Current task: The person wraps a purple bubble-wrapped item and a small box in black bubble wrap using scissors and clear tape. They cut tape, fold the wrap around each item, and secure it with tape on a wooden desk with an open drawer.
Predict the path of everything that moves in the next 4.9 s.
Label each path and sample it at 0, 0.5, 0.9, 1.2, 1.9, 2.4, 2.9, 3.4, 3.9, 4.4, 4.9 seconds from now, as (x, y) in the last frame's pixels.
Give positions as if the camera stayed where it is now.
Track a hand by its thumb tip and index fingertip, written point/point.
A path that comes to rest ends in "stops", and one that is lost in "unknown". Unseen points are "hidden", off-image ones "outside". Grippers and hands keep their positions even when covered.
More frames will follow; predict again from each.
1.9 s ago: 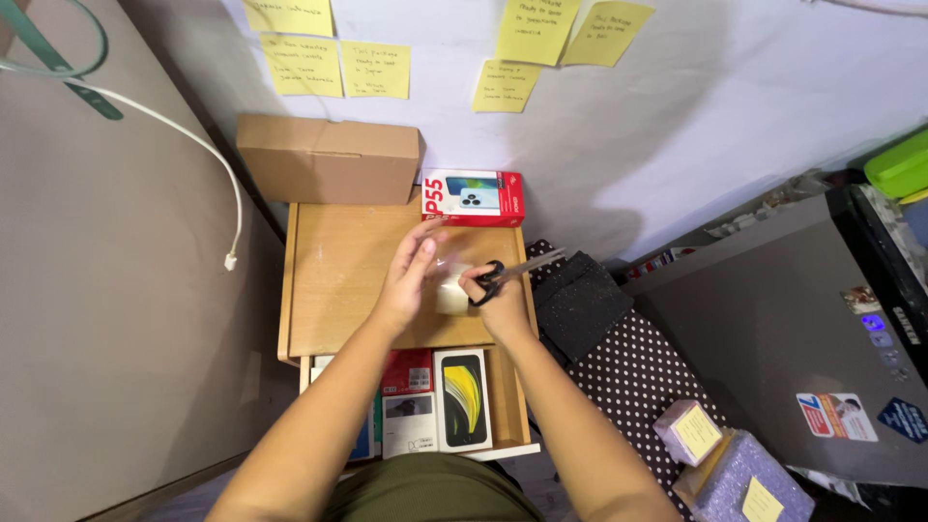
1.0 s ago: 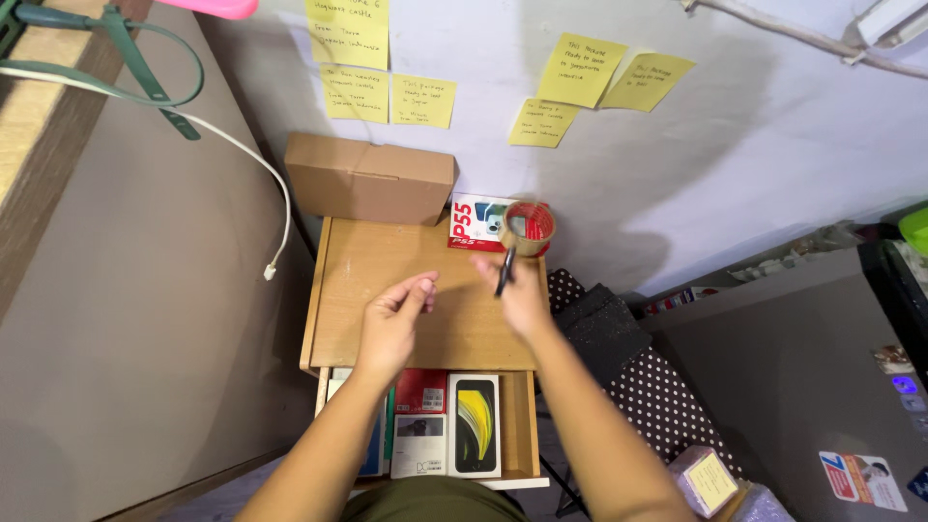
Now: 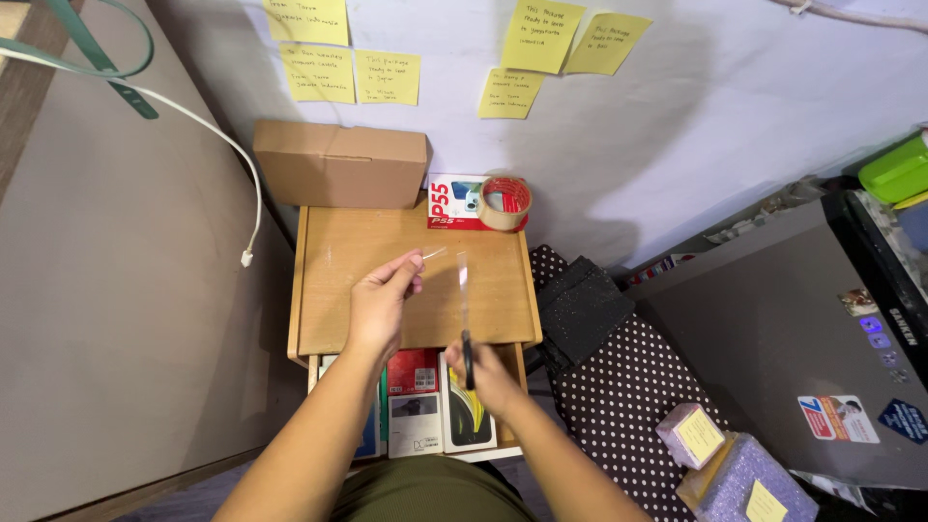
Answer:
black-handled scissors: (465, 328) (441, 328) (441, 327) (436, 329) (478, 286) (487, 299) stops
piece of clear tape: (432, 254) (420, 259) (418, 261) (418, 260) (436, 275) (587, 335) hidden hidden hidden hidden hidden
left hand: (416, 262)/(422, 254) (413, 263)/(421, 259) (409, 261)/(416, 265) (401, 265)/(414, 267) (420, 270)/(430, 268) (581, 334)/(580, 311) (751, 514)/(748, 483) outside/(747, 496) outside/(755, 493) outside/(753, 494) outside/(747, 491)
right hand: (445, 347)/(449, 357) (430, 347)/(437, 364) (428, 347)/(444, 366) (428, 348)/(446, 371) (480, 313)/(501, 302) (603, 342)/(596, 337) (785, 510)/(778, 509) (769, 505)/(766, 504) (766, 501)/(761, 500) (771, 502)/(769, 506) (771, 501)/(789, 517)

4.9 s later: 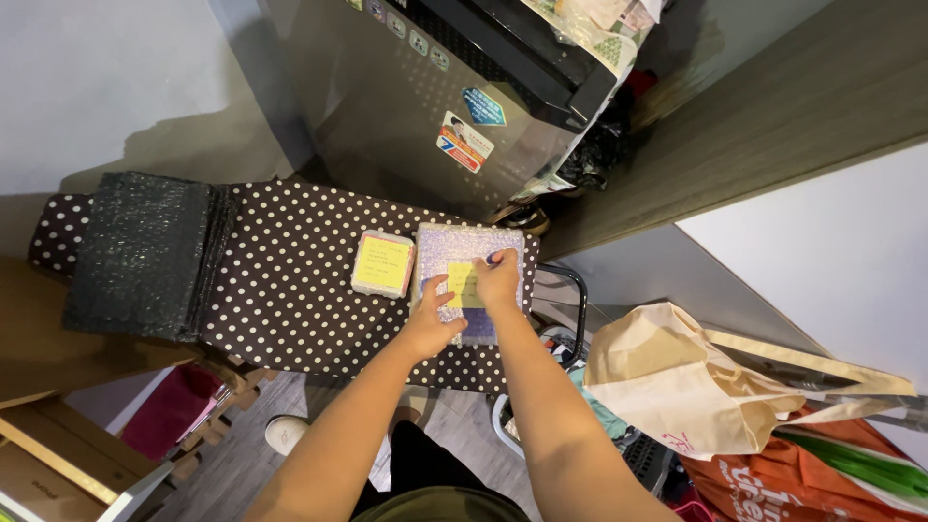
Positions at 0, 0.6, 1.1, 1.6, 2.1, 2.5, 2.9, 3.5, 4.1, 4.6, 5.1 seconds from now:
black bubble wrap sheet: (142, 257) (142, 257) (142, 257) (142, 257) (142, 257) (142, 257) (142, 257) (142, 257) (168, 254) outside outside
left hand: (462, 324)/(442, 277) (458, 293)/(471, 287) (446, 306)/(446, 277) (440, 314)/(448, 297) (437, 314)/(447, 298) (433, 314)/(445, 298) (423, 327)/(437, 300) (142, 384)/(115, 342) outside outside outside
right hand: (477, 259)/(495, 259) (472, 286)/(471, 281) (481, 295)/(478, 295) (463, 308)/(462, 309) (460, 307)/(460, 308) (454, 309)/(471, 303) (475, 307)/(490, 300) (244, 316)/(254, 310) (218, 305)/(223, 292) outside outside

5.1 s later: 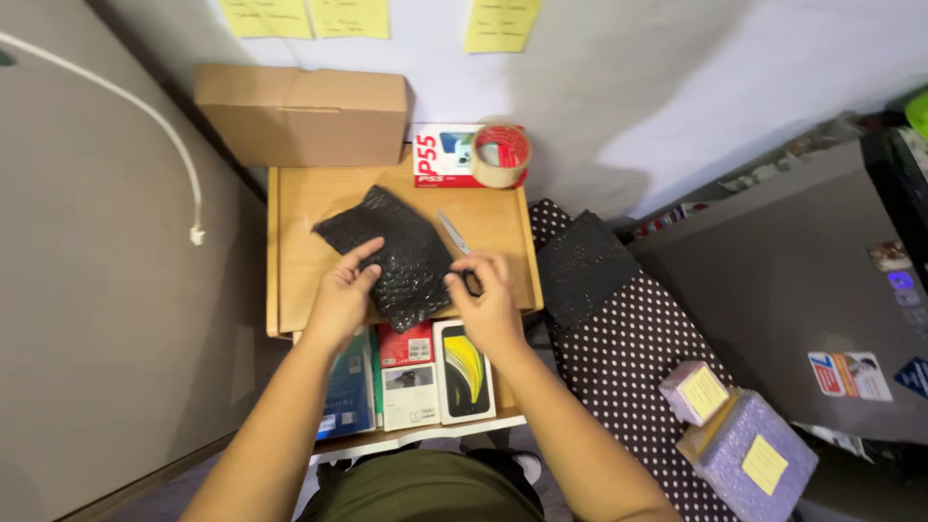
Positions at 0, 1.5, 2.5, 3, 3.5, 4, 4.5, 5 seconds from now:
black bubble wrap sheet: (394, 254) (359, 270) (359, 270) (359, 270) (370, 277) (374, 271) (393, 253) (395, 257)
shiny blue box: (345, 389) (340, 385) (337, 386) (413, 295) (384, 262) (393, 278) (411, 273) (409, 268)
left hand: (382, 263)/(387, 235) (328, 332)/(333, 294) (318, 333)/(332, 297) (339, 344)/(337, 302) (330, 334)/(344, 299) (404, 344)/(417, 332) (402, 322)/(393, 267) (377, 289)/(372, 284)
right hand: (448, 281)/(456, 270) (342, 377)/(379, 341) (336, 395)/(359, 372) (434, 289)/(436, 263) (386, 299)/(419, 239) (431, 316)/(420, 268) (451, 293)/(459, 281) (446, 277)/(457, 272)

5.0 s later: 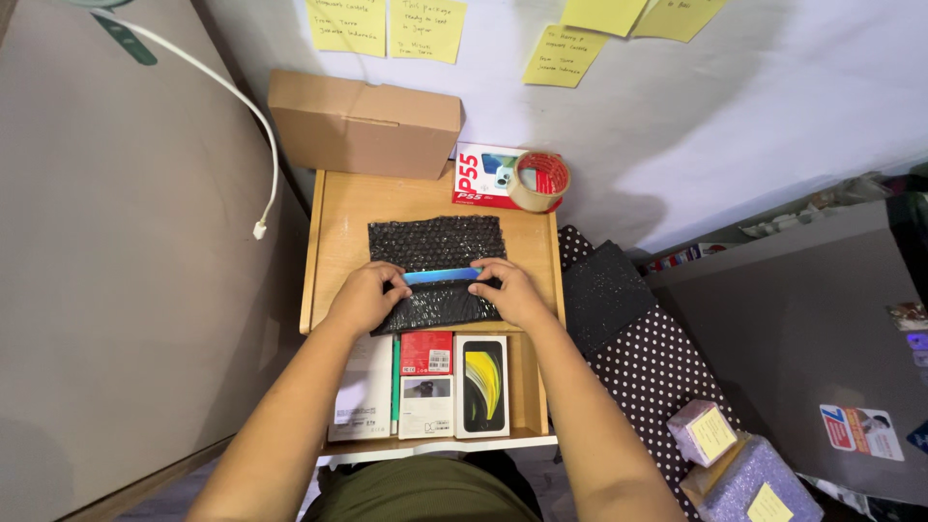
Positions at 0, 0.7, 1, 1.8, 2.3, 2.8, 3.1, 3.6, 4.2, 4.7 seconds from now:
black bubble wrap sheet: (436, 265) (427, 264) (432, 265) (438, 295) (442, 306) (440, 308) (440, 309) (429, 319) (425, 332) (423, 328)
shiny blue box: (441, 277) (433, 283) (433, 279) (460, 321) hidden hidden hidden (438, 330) (420, 315) (419, 310)
left hand: (406, 294)/(401, 289) (427, 317)/(426, 302) (429, 309)/(432, 289) (427, 332)/(432, 317) (426, 311)/(427, 289) (418, 299)/(418, 284) (421, 293)/(416, 281) (415, 366)/(420, 360) (407, 372)/(411, 367) (406, 368)/(410, 362)
right hand: (471, 290)/(481, 286) (441, 249)/(448, 225) (449, 261)/(448, 244) (454, 333)/(446, 300) (456, 317)/(462, 305) (453, 305)/(463, 297) (455, 302)/(465, 298) (453, 329)/(454, 294) (440, 333)/(429, 272) (434, 329)/(427, 272)

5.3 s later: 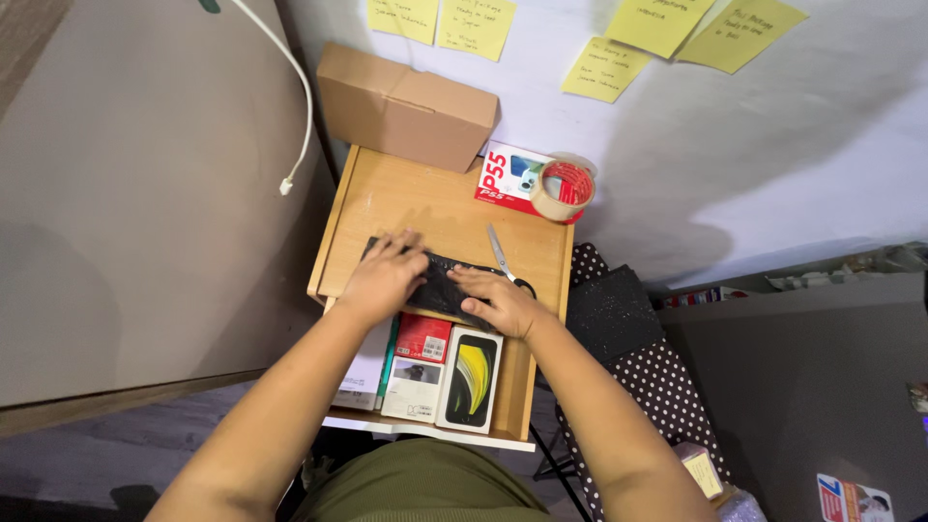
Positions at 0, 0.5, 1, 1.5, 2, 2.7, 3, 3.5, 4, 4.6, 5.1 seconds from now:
black-handled scissors: (506, 268) (506, 268) (506, 268) (506, 268) (506, 268) (506, 268) (506, 268) (506, 268) (506, 268) (506, 268) (520, 288)
roll of clear tape: (563, 188) (563, 188) (563, 188) (563, 188) (563, 188) (557, 190) (529, 263) (494, 314) (484, 323) (493, 293) (460, 297)
left hand: (421, 281)/(418, 267) (420, 285)/(418, 273) (412, 282)/(393, 270) (377, 241)/(372, 240) (480, 340)/(484, 282) (478, 353)/(491, 287) (492, 329)/(463, 242) (513, 324)/(505, 283) (498, 318)/(494, 298) (486, 238)/(499, 230) (476, 232)/(486, 233)
right hand: (460, 305)/(456, 288) (464, 287)/(476, 277) (470, 283)/(483, 276) (474, 282)/(484, 273) (484, 244)/(486, 239) (558, 176)/(559, 176) (546, 245)/(546, 243) (511, 277)/(509, 277) (506, 285)/(504, 285) (536, 261)/(547, 243) (502, 300)/(525, 290)

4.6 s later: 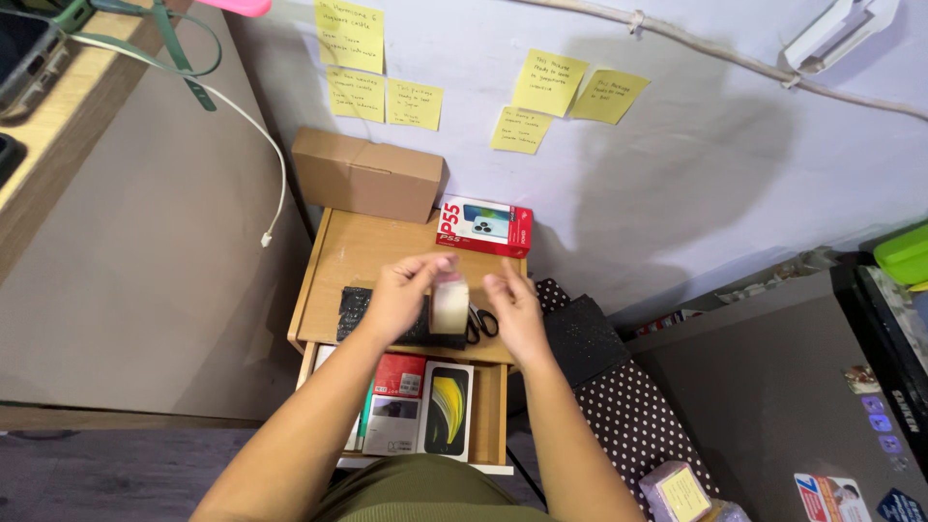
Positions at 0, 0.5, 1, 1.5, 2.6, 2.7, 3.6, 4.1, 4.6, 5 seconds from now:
black-handled scissors: (477, 315) (472, 302) (520, 300) (497, 296) (507, 252) (497, 229) (512, 230) (492, 249) (486, 259) (474, 248)
roll of clear tape: (448, 307) (422, 316) (426, 309) (431, 323) (484, 281) (495, 263) (513, 216) stops
piece of clear tape: hidden hidden hidden hidden (460, 240) (436, 245) (459, 271) (484, 279) (481, 298) (460, 287)
left hand: (441, 264)/(453, 257) (433, 260)/(444, 262) (435, 255)/(447, 253) (450, 269)/(461, 276) (454, 232)/(467, 227) (428, 234)/(440, 228) (445, 271)/(427, 237) (431, 329)/(425, 303) (417, 326)/(416, 292) (417, 348)/(420, 345)
right hand: (491, 282)/(501, 267) (473, 328)/(494, 317) (535, 341)/(539, 319) (517, 330)/(527, 312) (488, 272)/(490, 265) (501, 250)/(503, 240) (484, 267)/(470, 270) (481, 278)/(485, 279) (482, 295)/(484, 298) (460, 282)/(460, 280)

